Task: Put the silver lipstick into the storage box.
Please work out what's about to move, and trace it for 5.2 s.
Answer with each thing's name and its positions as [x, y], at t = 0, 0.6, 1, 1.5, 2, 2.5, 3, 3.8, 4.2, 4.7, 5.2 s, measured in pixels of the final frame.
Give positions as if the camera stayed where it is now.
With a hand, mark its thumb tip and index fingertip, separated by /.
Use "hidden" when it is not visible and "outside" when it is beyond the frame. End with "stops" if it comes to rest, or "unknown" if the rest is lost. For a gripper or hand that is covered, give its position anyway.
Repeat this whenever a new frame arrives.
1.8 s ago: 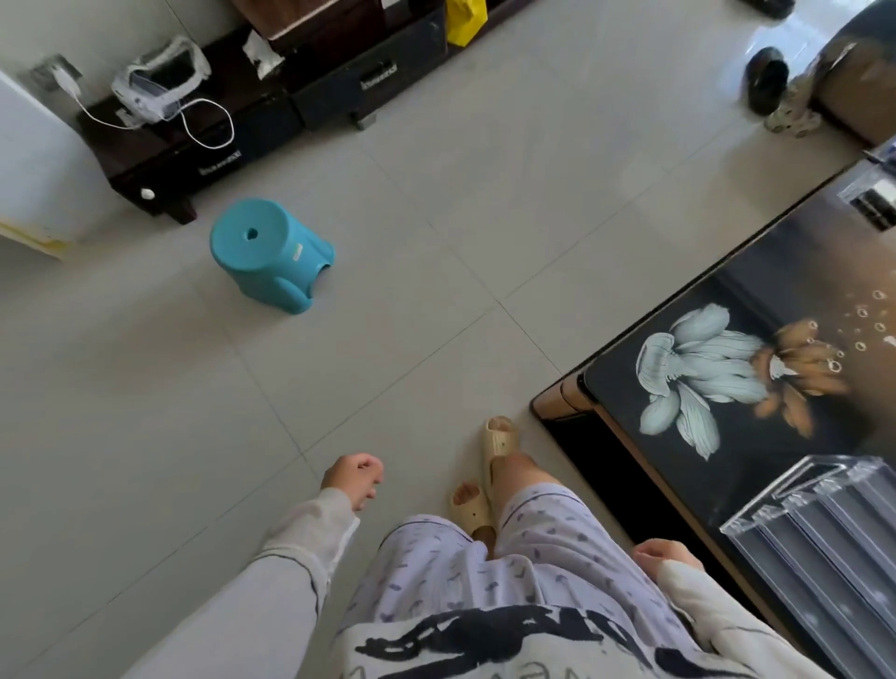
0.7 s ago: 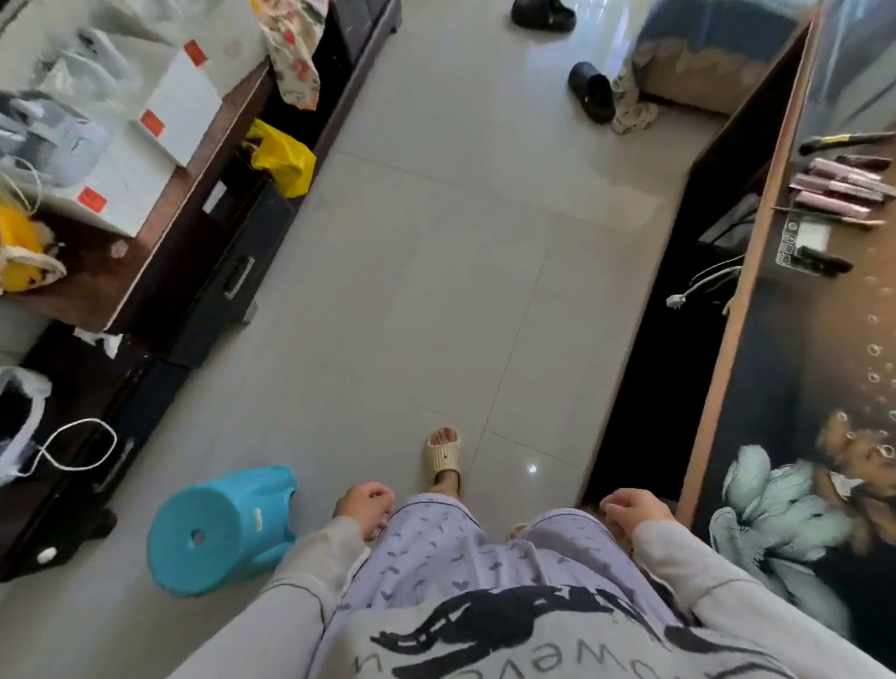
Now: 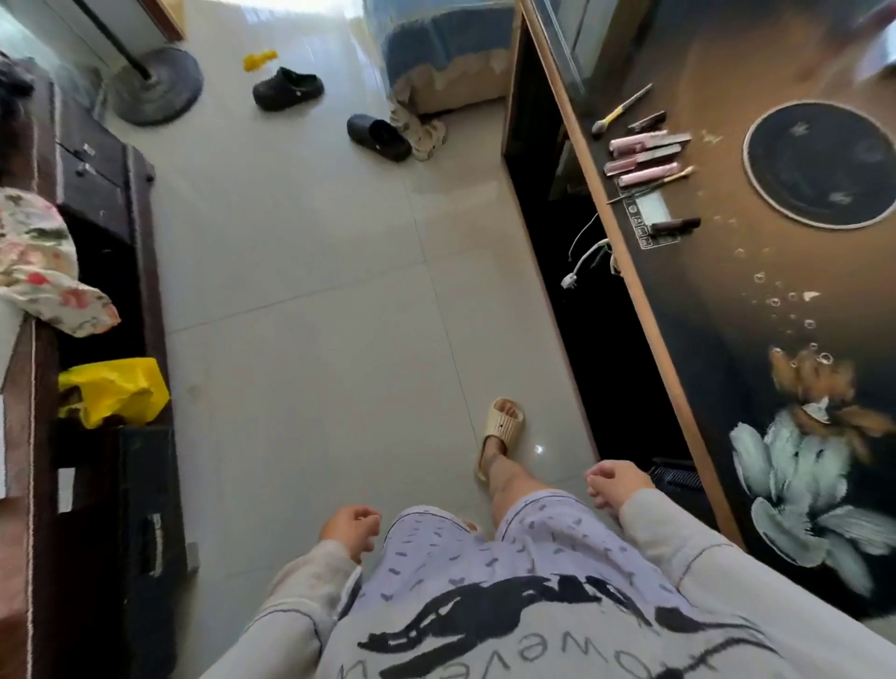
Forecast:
silver-capped lipstick: [654, 144] [654, 144] [654, 144] [654, 144] [654, 144] [654, 144] [667, 147] [554, 82] [570, 105] [624, 248] [655, 391]
silver-capped lipstick: [643, 158] [643, 158] [643, 158] [643, 158] [643, 158] [643, 158] [642, 166] [609, 214] [557, 275] [500, 381] [526, 569]
left hand: [371, 522]/[380, 522] [363, 311]/[369, 313] [392, 172]/[396, 166] [435, 160]/[440, 164] [550, 121]/[550, 137] [648, 127]/[652, 137] [650, 144]/[642, 146] [549, 93]/[549, 76] [570, 100]/[558, 107] [623, 231]/[621, 241] [662, 382]/[651, 375]
right hand: [592, 484]/[587, 488] [577, 334]/[565, 338] [521, 331]/[510, 336] [550, 287]/[541, 278] [618, 200]/[607, 191] [646, 146]/[652, 161] [653, 154]/[644, 173] [605, 209]/[608, 208] [558, 264]/[552, 271] [496, 376]/[496, 373] [532, 565]/[525, 564]

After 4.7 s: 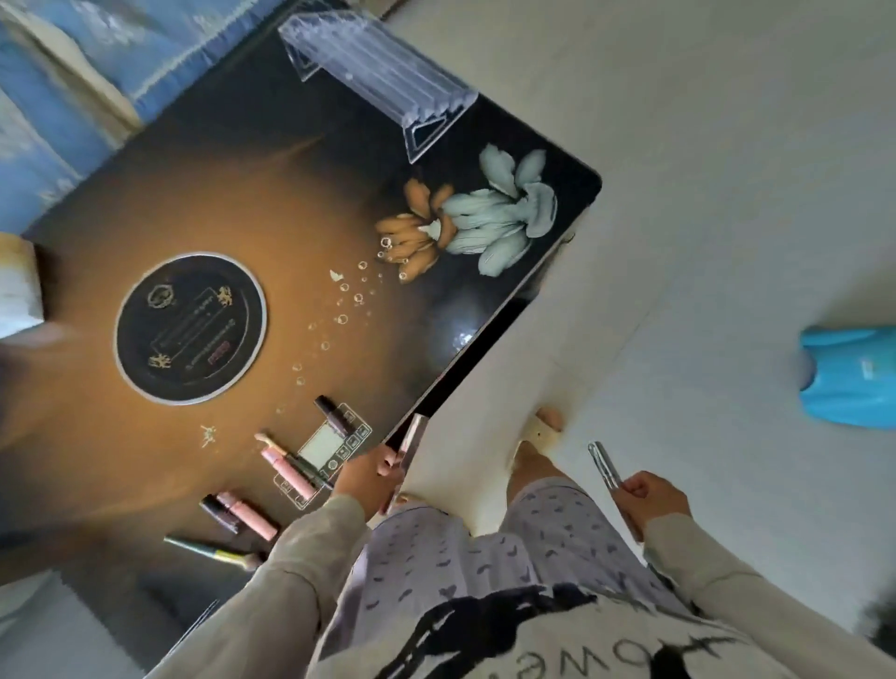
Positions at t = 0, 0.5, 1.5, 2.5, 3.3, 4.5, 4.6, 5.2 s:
silver-capped lipstick: [405, 455] [513, 352] [633, 113] [547, 42] outside [469, 15] [451, 17] [345, 36]
silver-capped lipstick: [613, 486] [739, 363] [806, 188] outside outside outside outside outside
left hand: [394, 469]/[392, 460] [511, 349]/[501, 358] [634, 105]/[622, 116] [541, 52]/[552, 47] [491, 6]/[494, 6] [473, 18]/[473, 27] [459, 19]/[458, 26] [355, 40]/[350, 48]
right hand: [613, 493]/[620, 498] [735, 364]/[736, 368] [809, 184]/[803, 203] outside outside outside outside outside

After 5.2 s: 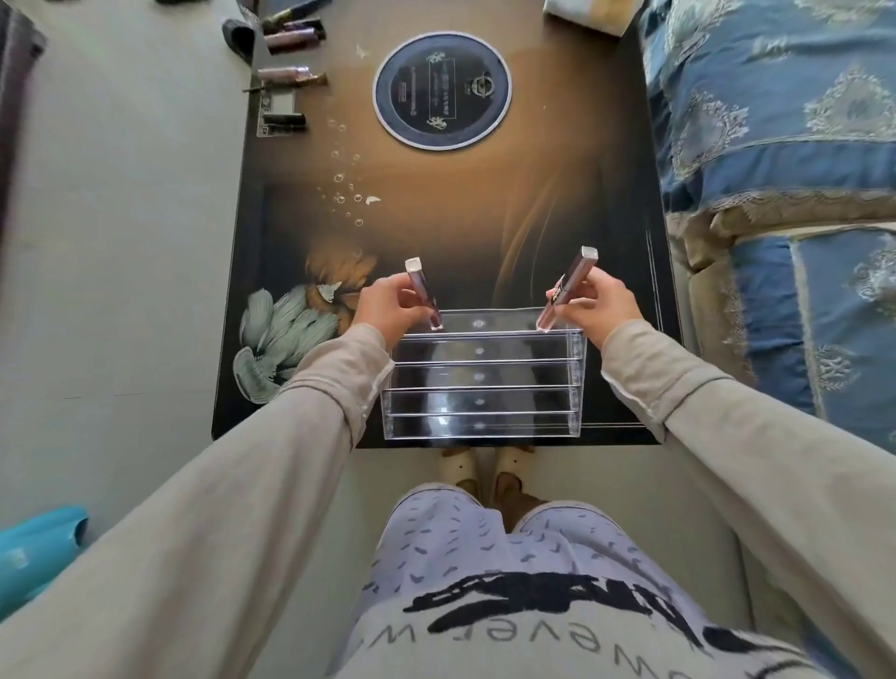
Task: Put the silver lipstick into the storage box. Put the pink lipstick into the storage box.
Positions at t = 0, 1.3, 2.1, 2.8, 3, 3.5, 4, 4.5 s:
silver-capped lipstick: [423, 293] [425, 314] [426, 316] [429, 308] [429, 308] [429, 308] [429, 308] hidden
silver-capped lipstick: [567, 288] [548, 310] [546, 310] [545, 309] [545, 309] [545, 309] hidden hidden
left hand: [430, 312]/[426, 301] [422, 332]/[435, 316] [412, 348]/[413, 313] [357, 510]/[366, 508] [364, 525]/[371, 520] outside outside outside
right hand: [559, 313]/[552, 291] [540, 327]/[533, 315] [557, 335]/[551, 303] [603, 505]/[595, 507] [605, 490]/[599, 498] [525, 489]/[526, 491] [398, 527]/[406, 532] [328, 548]/[320, 560]

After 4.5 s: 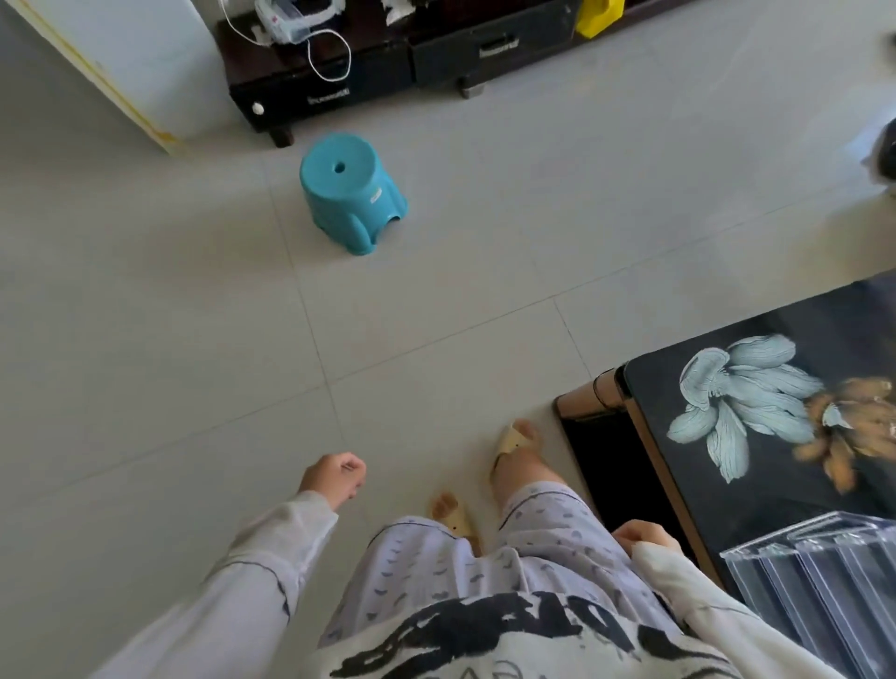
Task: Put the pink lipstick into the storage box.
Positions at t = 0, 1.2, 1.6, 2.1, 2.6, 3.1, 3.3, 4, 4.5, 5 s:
left hand: [357, 476]/[366, 479] [514, 102]/[523, 94] [601, 84]/[615, 76] [699, 65]/[703, 71] outside outside outside outside outside outside
right hand: [627, 554]/[613, 550] [623, 271]/[616, 276] [635, 210]/[636, 212] [836, 192]/[838, 179] [863, 178]/[876, 160] outside outside outside outside outside

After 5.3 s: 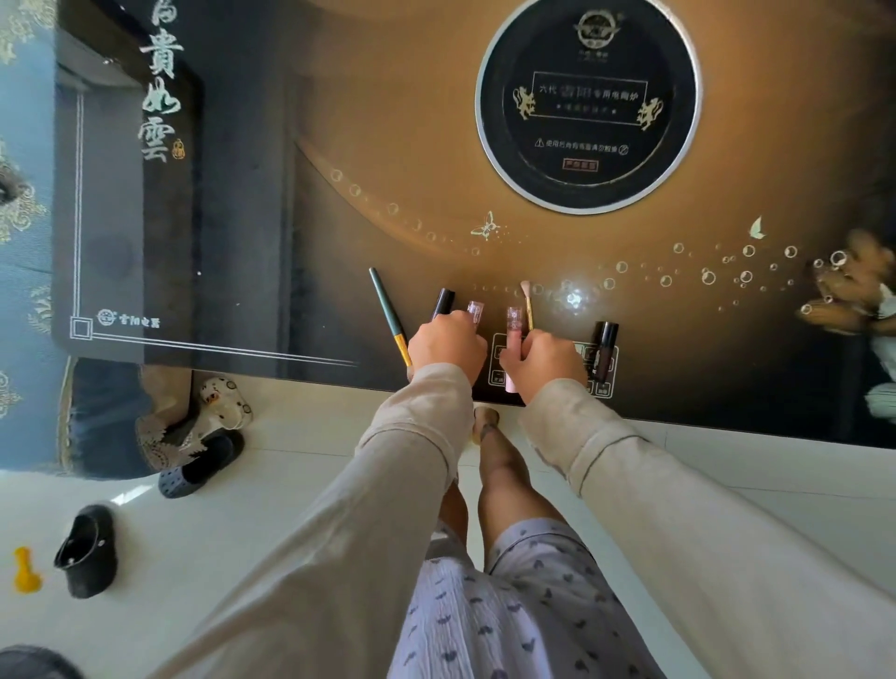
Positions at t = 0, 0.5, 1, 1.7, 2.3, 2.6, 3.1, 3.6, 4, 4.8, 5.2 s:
pink lipstick: [473, 319] [385, 460] [355, 439] [520, 476] [620, 544] [751, 557] outside outside outside outside outside
pink lipstick: [514, 349] [593, 469] [625, 549] outside outside outside outside outside outside outside outside
left hand: [460, 335]/[458, 340] [386, 467]/[374, 463] [356, 428]/[349, 395] [541, 482]/[527, 456] [642, 548]/[614, 540] [756, 557]/[759, 558] outside outside outside outside outside
right hand: [510, 332]/[520, 360] [581, 465]/[596, 487] [610, 540]/[617, 563] outside outside outside outside outside outside outside outside

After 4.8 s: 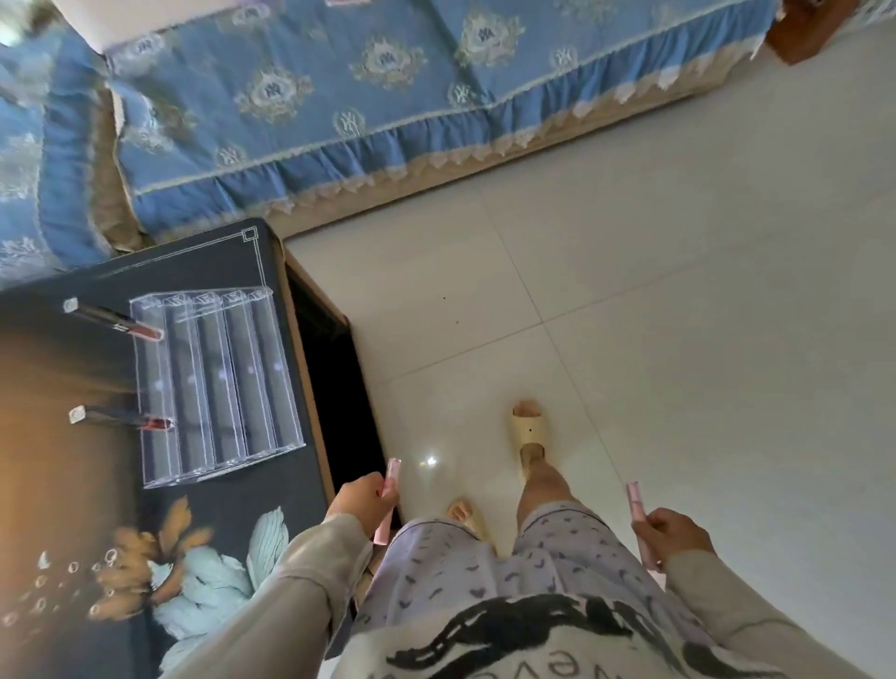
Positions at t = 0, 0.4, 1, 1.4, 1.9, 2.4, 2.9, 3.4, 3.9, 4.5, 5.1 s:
pink lipstick: [388, 501] [381, 481] [358, 445] [301, 421] [323, 420] [208, 409] [158, 420] [160, 419] [162, 412] stops
pink lipstick: [643, 525] [576, 338] [469, 257] [384, 243] [282, 234] [187, 269] [148, 307] [150, 314] [155, 313] stops
left hand: [387, 478]/[378, 498] [375, 471]/[378, 487] [352, 442]/[361, 449] [299, 420]/[304, 423] [320, 423]/[322, 415] [205, 407]/[211, 407] [152, 412]/[154, 420] [157, 410]/[162, 417] [164, 400]/[163, 408] stops
right hand: [634, 525]/[641, 543] [569, 339]/[591, 349] [470, 263]/[484, 256] [385, 248]/[396, 240] [285, 240]/[290, 231] [202, 278]/[196, 274] [152, 317]/[153, 317] [152, 321]/[154, 320] [159, 322]/[157, 320] stops

